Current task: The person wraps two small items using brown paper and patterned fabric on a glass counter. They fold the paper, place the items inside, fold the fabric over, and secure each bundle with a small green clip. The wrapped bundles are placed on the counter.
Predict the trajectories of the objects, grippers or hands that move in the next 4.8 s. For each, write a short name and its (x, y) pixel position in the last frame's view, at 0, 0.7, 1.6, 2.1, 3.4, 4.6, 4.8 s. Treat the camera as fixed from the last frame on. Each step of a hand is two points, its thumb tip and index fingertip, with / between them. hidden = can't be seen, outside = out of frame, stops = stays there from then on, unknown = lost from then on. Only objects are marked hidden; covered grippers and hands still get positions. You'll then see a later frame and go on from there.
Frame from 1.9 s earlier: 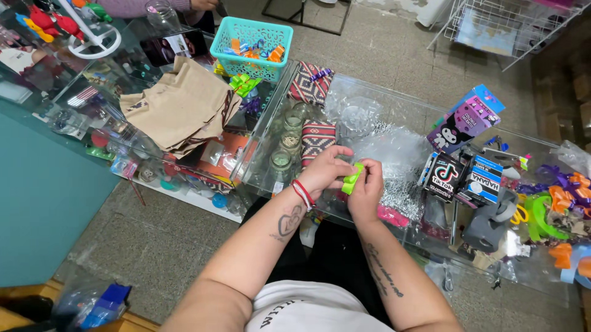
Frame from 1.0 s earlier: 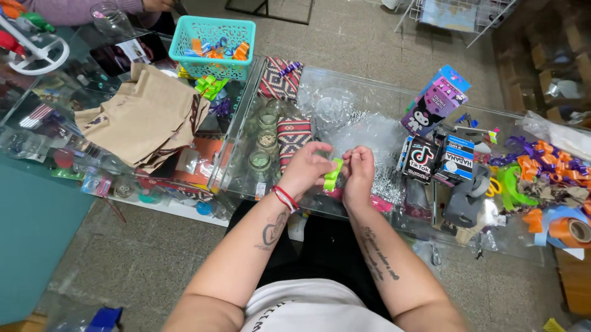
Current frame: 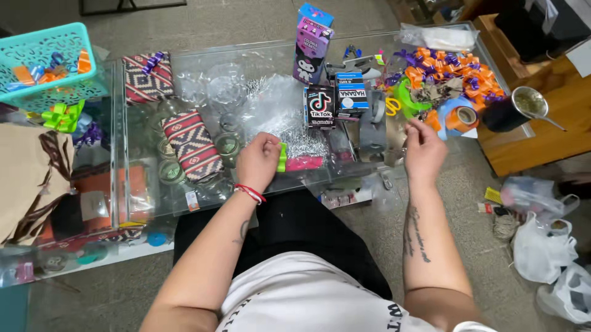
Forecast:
left hand: (277, 148)/(277, 146) (267, 143)/(267, 133) (366, 148)/(365, 147) (366, 147)/(366, 146) (287, 149)/(288, 148) (200, 147)/(210, 142) (200, 149)/(210, 142)
right hand: (414, 130)/(413, 120) (398, 132)/(398, 132) (383, 138)/(380, 136) (374, 158)/(373, 156) (297, 162)/(292, 156) (217, 155)/(218, 145) (218, 152)/(218, 145)

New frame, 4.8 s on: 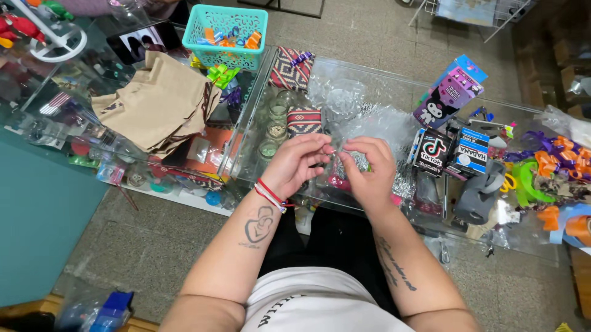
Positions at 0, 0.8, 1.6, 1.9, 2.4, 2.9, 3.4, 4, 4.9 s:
lime green ribbon bow: (372, 173) (372, 173) (372, 173) (372, 173) (361, 158) (339, 156) (320, 157) (316, 127) (311, 122)
oblong gift in patterned wrapping: (304, 125) (304, 125) (304, 125) (304, 125) (304, 125) (304, 125) (304, 125) (304, 138) (304, 138)
left hand: (323, 142)/(331, 140) (332, 161)/(337, 150) (334, 160)/(331, 158) (332, 155)/(330, 153) (328, 150)/(331, 147) (332, 157)/(330, 150) (317, 154)/(319, 149) (301, 150)/(289, 122) (301, 152)/(292, 131)
right hand: (340, 151)/(345, 146) (340, 158)/(339, 157) (364, 154)/(356, 149) (387, 166)/(383, 160) (360, 168)/(367, 152) (335, 163)/(338, 154) (326, 154)/(328, 151) (322, 121)/(319, 120) (312, 117)/(322, 115)

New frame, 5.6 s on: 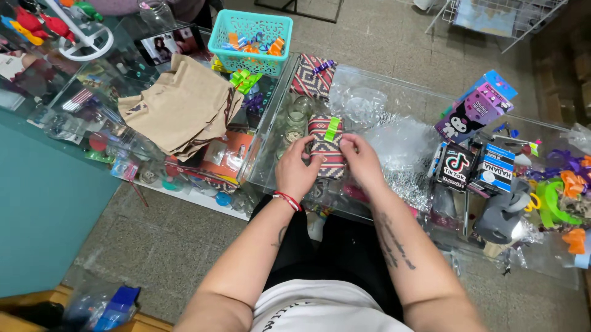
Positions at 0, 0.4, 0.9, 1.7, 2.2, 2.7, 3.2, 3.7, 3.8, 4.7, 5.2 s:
lime green ribbon bow: (331, 129) (339, 128) (366, 88) (356, 70) stops
oblong gift in patterned wrapping: (327, 147) (330, 144) (356, 100) (345, 84) stops
brown wrapping sheet with patterned side: hidden hidden hidden hidden (176, 104) (180, 100) (171, 86) (336, 155) (344, 165) (359, 169) (359, 169)
left hand: (320, 157)/(313, 138) (317, 151)/(318, 135) (316, 151)/(319, 138) (303, 152)/(314, 150) (218, 117)/(216, 106) (186, 132)/(192, 130) (167, 100)/(170, 87) (342, 188)/(346, 189) (343, 196)/(354, 198) (322, 168)/(324, 154) (320, 165)/(324, 158)
right hand: (340, 145)/(340, 140) (325, 176)/(328, 157) (348, 130)/(354, 112) (313, 138)/(312, 137) (315, 139)/(313, 138) (319, 138)/(317, 138) (326, 141)/(321, 140) (362, 166)/(375, 146) (369, 175)/(383, 154) (445, 195)/(458, 165) (478, 192)/(494, 183)

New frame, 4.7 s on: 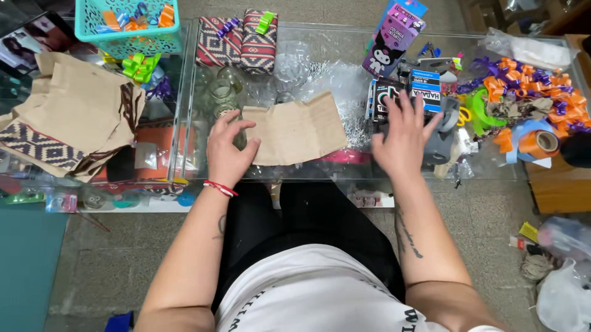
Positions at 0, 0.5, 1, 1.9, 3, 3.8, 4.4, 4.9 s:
brown wrapping sheet with patterned side: (294, 131) (294, 131) (293, 133) (293, 138) (295, 137) (285, 136) (270, 130) (273, 131)
blue and black Habana box: (426, 92) (424, 94) (333, 100) (289, 140) (292, 138) (282, 136) (278, 144) hidden
left hand: (256, 141)/(253, 126) (253, 138)/(255, 130) (251, 141)/(252, 131) (250, 139)/(253, 133) (250, 138)/(253, 133) (244, 136)/(248, 131) (267, 172)/(268, 160) (255, 149)/(250, 159)
right hand: (382, 134)/(386, 100) (413, 121)/(424, 108) (348, 113)/(355, 101) (315, 136)/(296, 118) (294, 165)/(283, 138) (320, 158)/(322, 156) (294, 189)/(287, 158) (304, 142)/(306, 139)

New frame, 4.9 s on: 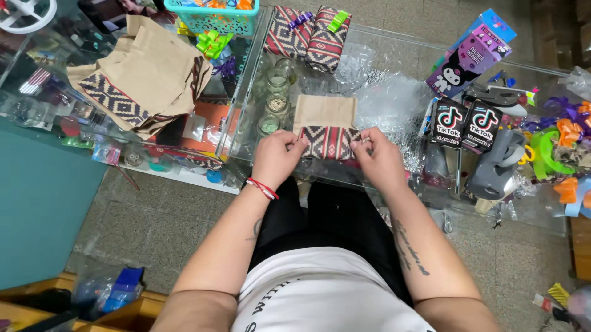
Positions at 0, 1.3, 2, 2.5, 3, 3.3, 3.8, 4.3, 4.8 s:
brown wrapping sheet with patterned side: (326, 128) (329, 128) (326, 137) (329, 141) (330, 143) (328, 142) (329, 142) (325, 141) (324, 141)
left hand: (305, 142)/(298, 152) (305, 140)/(294, 150) (313, 127)/(317, 124) (303, 142)/(308, 144) (303, 142)/(308, 147) (303, 141)/(307, 146) (301, 141)/(308, 145) (300, 144)/(304, 146) (279, 132)/(280, 136)
right hand: (354, 146)/(357, 143) (312, 164)/(319, 140) (315, 158)/(318, 139) (326, 158)/(325, 149) (348, 150)/(356, 126) (352, 141)/(350, 124) (365, 136)/(362, 138) (328, 158)/(326, 147) (326, 158)/(329, 157)

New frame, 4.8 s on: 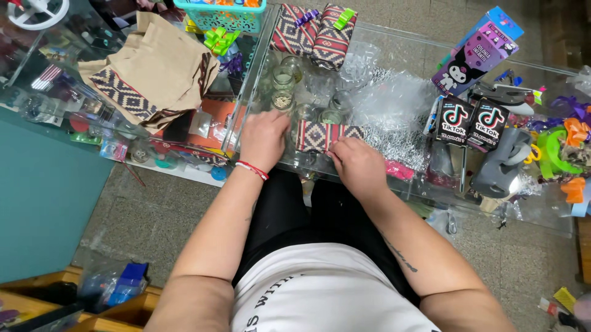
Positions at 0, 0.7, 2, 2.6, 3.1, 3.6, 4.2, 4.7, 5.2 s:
brown wrapping sheet with patterned side: (329, 137) (328, 137) (319, 117) (321, 118) (321, 120) (322, 119) (320, 119) stops
left hand: (284, 128)/(286, 132) (303, 136)/(296, 114) (307, 135)/(313, 132) (302, 132)/(307, 126) (302, 128)/(307, 118) (331, 142)/(334, 112) stops
right hand: (331, 154)/(334, 153) (333, 154)/(336, 155) (327, 137)/(329, 133) (334, 137)/(338, 135) (335, 140)/(341, 128) (340, 140)/(339, 124) (342, 136)/(343, 119) (344, 132)/(344, 127) (344, 119)/(352, 118)

